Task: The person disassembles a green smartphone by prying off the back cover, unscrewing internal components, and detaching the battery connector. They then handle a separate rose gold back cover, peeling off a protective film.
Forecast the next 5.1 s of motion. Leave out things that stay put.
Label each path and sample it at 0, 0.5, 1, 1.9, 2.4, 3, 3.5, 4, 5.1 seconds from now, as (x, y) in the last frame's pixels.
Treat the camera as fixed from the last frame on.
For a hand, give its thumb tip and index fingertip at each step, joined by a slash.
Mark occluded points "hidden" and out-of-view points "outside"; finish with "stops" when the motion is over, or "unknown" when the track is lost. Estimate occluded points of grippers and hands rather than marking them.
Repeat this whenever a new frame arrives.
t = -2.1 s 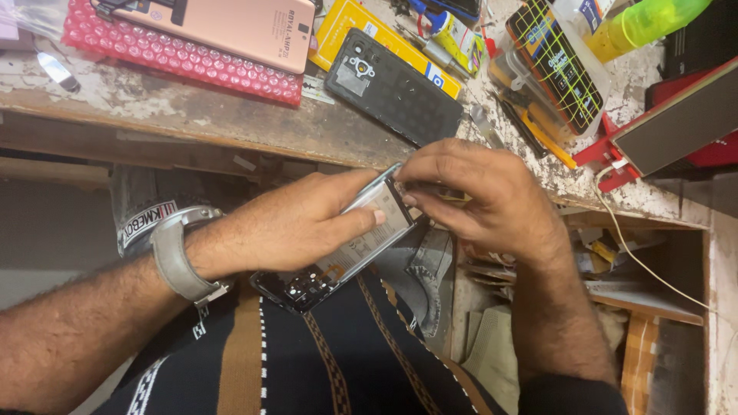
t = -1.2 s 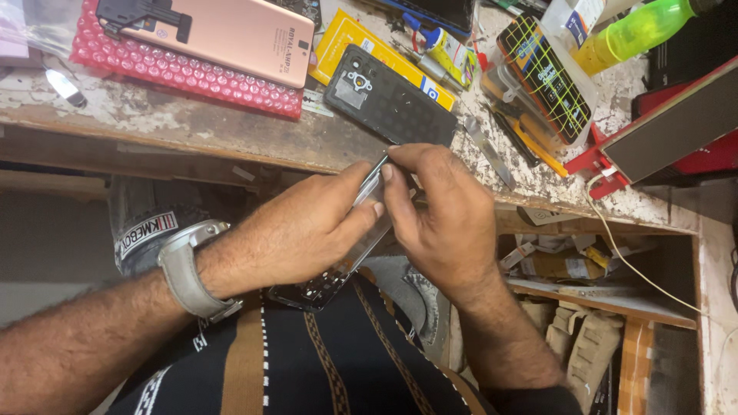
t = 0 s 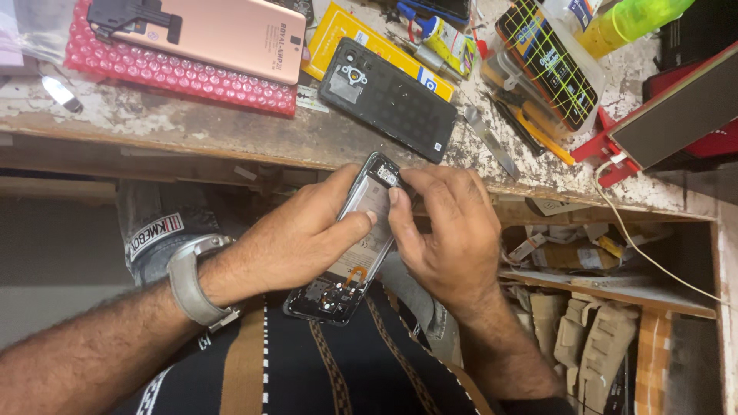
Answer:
opened smartphone with exposed battery: (349, 240) (349, 240) (347, 241) (367, 229) (356, 238) (352, 245) (346, 248) (351, 254) (357, 239)
flat metal pry tool: (492, 142) (492, 142) (492, 142) (491, 128) (482, 136) (446, 178) (426, 176) (409, 173) hidden
small black phone component: (389, 175) (392, 179) (387, 182) (400, 173) (402, 184) (398, 189) (393, 186) (398, 202) (414, 214)
left hand: (370, 217)/(373, 186) (367, 218)/(377, 172) (361, 220)/(374, 176) (384, 182)/(389, 164) (388, 189)/(389, 181) (390, 200)/(375, 197) (386, 202)/(366, 201) (391, 212)/(365, 206) (382, 239)/(382, 197)
right hand: (394, 192)/(408, 174) (401, 194)/(414, 178) (397, 200)/(411, 181) (483, 129)/(492, 118) (475, 133)/(487, 124) (438, 180)/(443, 171) (409, 181)/(416, 174) (414, 180)/(419, 173) (415, 198)/(407, 171)

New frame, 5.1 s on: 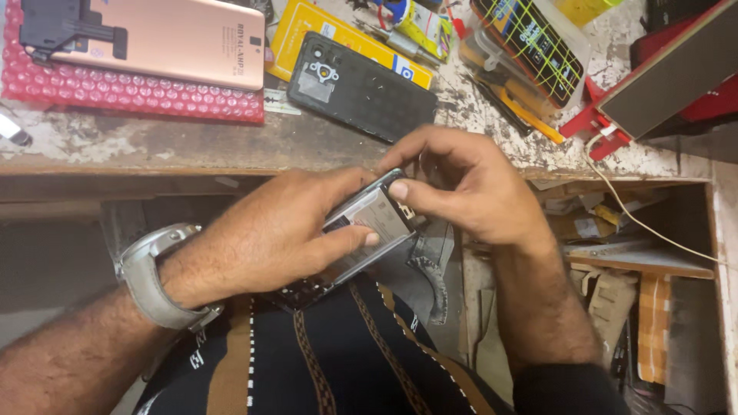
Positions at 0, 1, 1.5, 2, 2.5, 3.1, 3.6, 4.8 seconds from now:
opened smartphone with exposed battery: (346, 240) (342, 70) (283, 13) (266, 15) (268, 17) (269, 24) (277, 34) (285, 47)
flat metal pry tool: hidden hidden (477, 139) (435, 130) (429, 128) (406, 123) (396, 133) (392, 135)
small black phone component: (404, 209) (367, 123) (376, 141) (379, 153) (383, 150) (367, 147) (367, 153) (359, 156)
left hand: (371, 239)/(370, 193) (328, 56)/(347, 28) (335, 81)/outside (337, 104)/outside (339, 104)/outside (340, 90)/(335, 32) (333, 77)/(335, 30) (332, 84)/(330, 42)
right hand: (403, 193)/(393, 165) (487, 171)/(501, 94) (480, 151)/(497, 141) (444, 137)/(460, 128) (430, 136)/(448, 127) (415, 132)/(425, 127) (404, 138)/(409, 134) (401, 136)/(406, 136)

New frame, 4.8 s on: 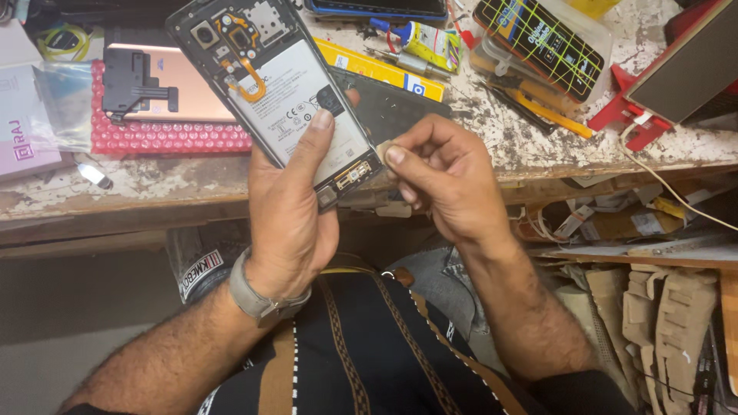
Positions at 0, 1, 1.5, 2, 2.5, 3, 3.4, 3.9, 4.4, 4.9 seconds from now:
opened smartphone with exposed battery: (279, 95) (288, 96) (300, 100) (309, 104) (312, 106) (314, 114) (321, 243) (321, 276) (196, 248) (223, 93)
flat metal pry tool: (385, 152) (386, 156) (383, 162) (385, 172) (382, 179) (375, 192) hidden hidden hidden (421, 80)
small black phone component: (353, 175) (353, 179) (353, 183) (353, 193) (351, 196) (351, 208) (382, 328) hidden hidden hidden
left hand: (320, 118)/(317, 84) (324, 120)/(323, 91) (330, 125)/(333, 97) (338, 136)/(344, 106) (338, 148)/(343, 116) (330, 165)/(335, 141) (344, 223)/(359, 193) (320, 305)/(347, 284) (222, 281)/(246, 270) (258, 124)/(261, 79)
right hand: (394, 153)/(399, 152) (394, 158)/(400, 157) (393, 163)/(401, 159) (395, 176)/(400, 172) (395, 180)/(402, 177) (395, 192)/(403, 188) (373, 272)/(376, 263) (455, 257)/(442, 265) (446, 110)/(448, 106) (448, 89)/(456, 90)

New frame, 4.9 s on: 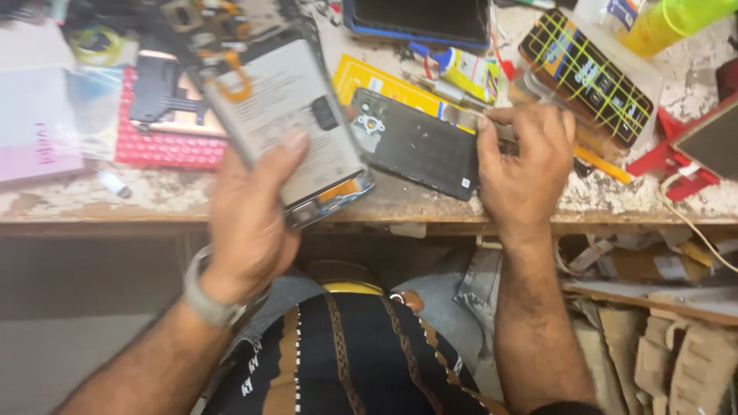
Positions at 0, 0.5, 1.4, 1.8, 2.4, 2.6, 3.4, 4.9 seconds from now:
opened smartphone with exposed battery: (268, 104) (302, 101) (266, 139) (166, 189) (117, 157) (86, 131) (60, 116) hidden
flat metal pry tool: (461, 113) (476, 124) (474, 134) (473, 141) stops
left hand: (298, 139)/(306, 94) (324, 132)/(326, 96) (279, 168)/(273, 119) (183, 207)/(168, 162) (138, 180)/(108, 134) (107, 156)/(76, 111) (70, 102)/outside (286, 289)/(287, 278)
right hand: (486, 124)/(493, 126) (505, 131)/(510, 131) (435, 119)/(437, 102) (300, 151)/(282, 63) (304, 146)/(293, 61) (292, 146)/(286, 64) (336, 259)/(335, 250) (331, 225)/(326, 215)

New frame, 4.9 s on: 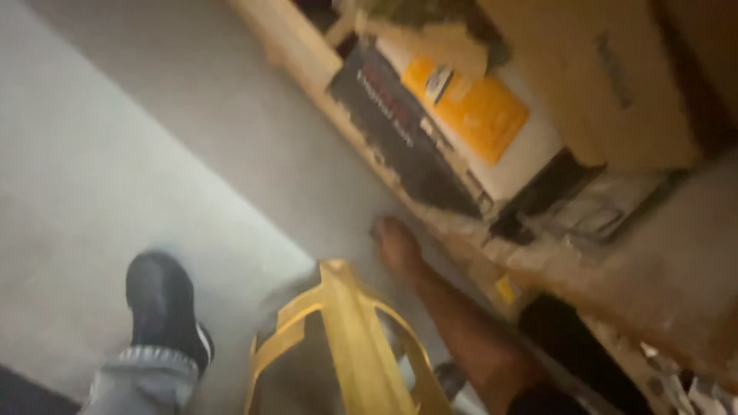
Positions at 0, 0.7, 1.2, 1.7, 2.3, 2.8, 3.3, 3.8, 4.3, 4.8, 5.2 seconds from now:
opened smartphone with exposed battery: hidden (317, 373) (385, 392) hidden hidden hidden hidden hidden hidden hidden hidden
left hand: (321, 367)/(321, 330) (305, 364)/(309, 321) (365, 291)/(374, 231) outside unknown
right hand: (377, 225)/(378, 209) (399, 251)/(403, 233) outside outside outside unknown

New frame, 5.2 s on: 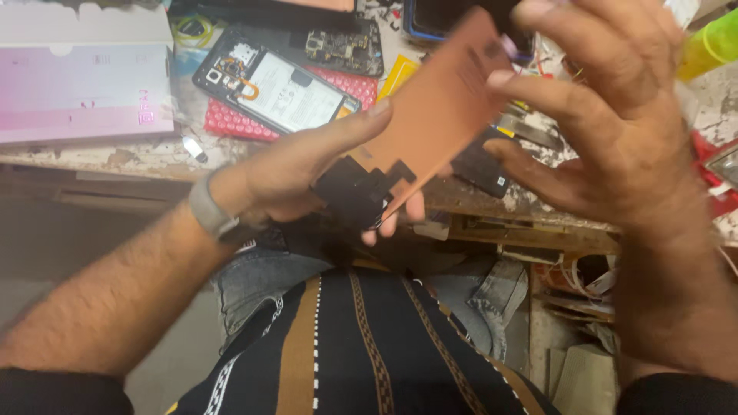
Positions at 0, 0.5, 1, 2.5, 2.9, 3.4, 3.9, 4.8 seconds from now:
rose gold phone panel: (415, 124) (359, 70) (342, 84) (370, 101) (341, 102) (359, 109) (411, 136) (412, 131)
left hand: (387, 106)/(442, 178) (356, 98)/(421, 66) (348, 123)/(409, 89) (360, 139)/(422, 101) (350, 103)/(406, 89) (294, 130)/(386, 60) (305, 180)/(433, 67) (312, 172)/(448, 67)
right hand: (491, 141)/(501, 86) (432, 183)/(451, 161) (374, 200)/(399, 148) (405, 183)/(405, 173) (399, 178)/(416, 151) (396, 170)/(416, 138) (394, 190)/(418, 168) (396, 185)/(422, 160)

